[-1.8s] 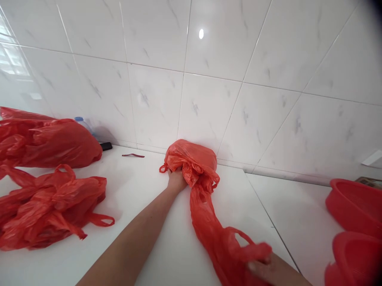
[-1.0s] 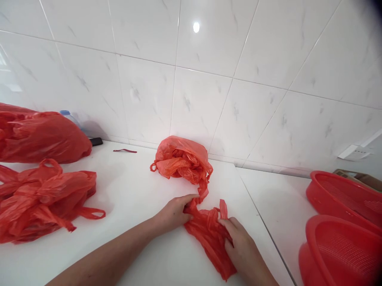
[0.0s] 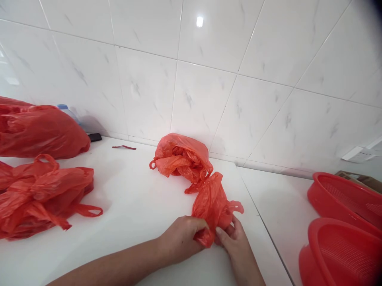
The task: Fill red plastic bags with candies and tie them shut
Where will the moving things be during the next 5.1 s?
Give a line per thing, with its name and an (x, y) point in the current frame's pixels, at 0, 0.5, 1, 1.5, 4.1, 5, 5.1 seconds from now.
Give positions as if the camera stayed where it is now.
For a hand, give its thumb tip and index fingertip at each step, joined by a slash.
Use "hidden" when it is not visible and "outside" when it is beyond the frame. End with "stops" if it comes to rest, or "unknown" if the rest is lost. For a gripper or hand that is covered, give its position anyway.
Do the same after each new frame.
red plastic bag: (212, 207) (226, 197) (216, 208) (210, 214) (207, 238) (201, 231) (201, 231)
left hand: (206, 244)/(208, 239) (181, 188)/(180, 191) (180, 184)/(180, 193) (186, 189)/(183, 198) unknown
right hand: (218, 225)/(223, 212) (263, 219)/(267, 217) (257, 218)/(256, 213) (231, 228)/(242, 208) (218, 229)/(222, 215) (214, 244)/(210, 222) (215, 239)/(212, 217)

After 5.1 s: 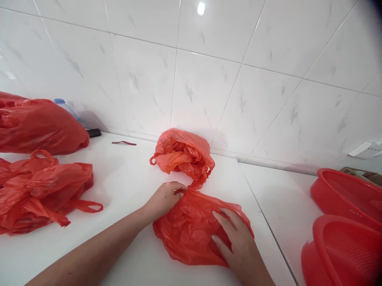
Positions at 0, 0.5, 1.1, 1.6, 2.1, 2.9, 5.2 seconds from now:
left hand: (182, 194)/(191, 194) (185, 191)/(186, 187) (182, 189)/(181, 194) stops
right hand: (217, 235)/(214, 214) (215, 230)/(219, 207) (214, 235)/(208, 232) (212, 237)/(210, 226) (208, 238)/(211, 213) (207, 241)/(207, 220) unknown

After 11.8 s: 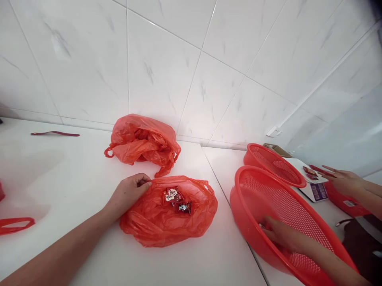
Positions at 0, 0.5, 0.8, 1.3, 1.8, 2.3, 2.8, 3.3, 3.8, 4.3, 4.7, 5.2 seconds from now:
red plastic bag: (170, 211) (169, 212) (171, 211) (171, 213) (174, 211) (175, 195) (178, 210) (190, 233) (185, 215) (180, 217) (179, 219) (182, 216)
red and white wrapped candy: hidden hidden (259, 197) (169, 210) (169, 210) hidden hidden hidden hidden hidden hidden hidden
left hand: (150, 183)/(150, 187) (150, 183)/(150, 187) (150, 184)/(150, 188) (144, 188)/(143, 182) (135, 204)/(139, 190) (121, 165)/(121, 149) (145, 155)/(166, 145) (204, 182)/(217, 174) (170, 187)/(177, 193) (164, 190)/(174, 196) (168, 190)/(173, 196) (166, 191)/(171, 201)

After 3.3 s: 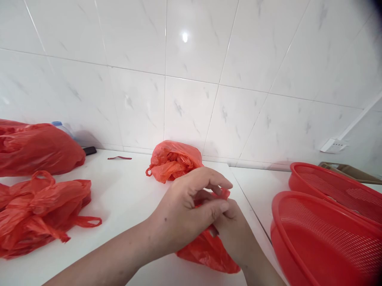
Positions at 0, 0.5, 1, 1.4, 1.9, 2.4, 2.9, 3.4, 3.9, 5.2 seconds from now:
red plastic bag: (208, 250) (206, 236) (203, 239) (202, 240) (205, 238) (211, 240) (215, 242) (144, 230) outside (11, 190)
left hand: (222, 202)/(232, 195) (194, 205)/(200, 212) (189, 208)/(198, 216) (192, 208)/(197, 215) (191, 209)/(195, 220) (196, 271)/(195, 282) (198, 261)/(218, 222) (118, 225)/(143, 213) (11, 194)/outside (153, 183)/(153, 183)
right hand: (201, 200)/(205, 222) (217, 191)/(196, 207) (204, 214)/(199, 200) (208, 209)/(191, 204) (206, 198)/(204, 185) (218, 200)/(216, 194) (216, 193)/(214, 197) (215, 197)/(216, 197) (215, 197)/(215, 197) (184, 196)/(190, 179)

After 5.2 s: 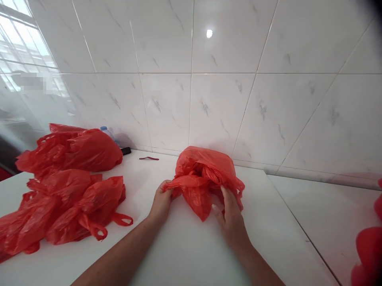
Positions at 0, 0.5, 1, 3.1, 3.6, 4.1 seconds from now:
red plastic bag: (196, 193) (190, 207) (182, 227) (249, 245) (264, 275) (275, 263)
right hand: (213, 208)/(220, 188) (215, 205)/(216, 190) (211, 228)/(206, 212) (376, 283)/(361, 272) (295, 262)/(288, 259) unknown

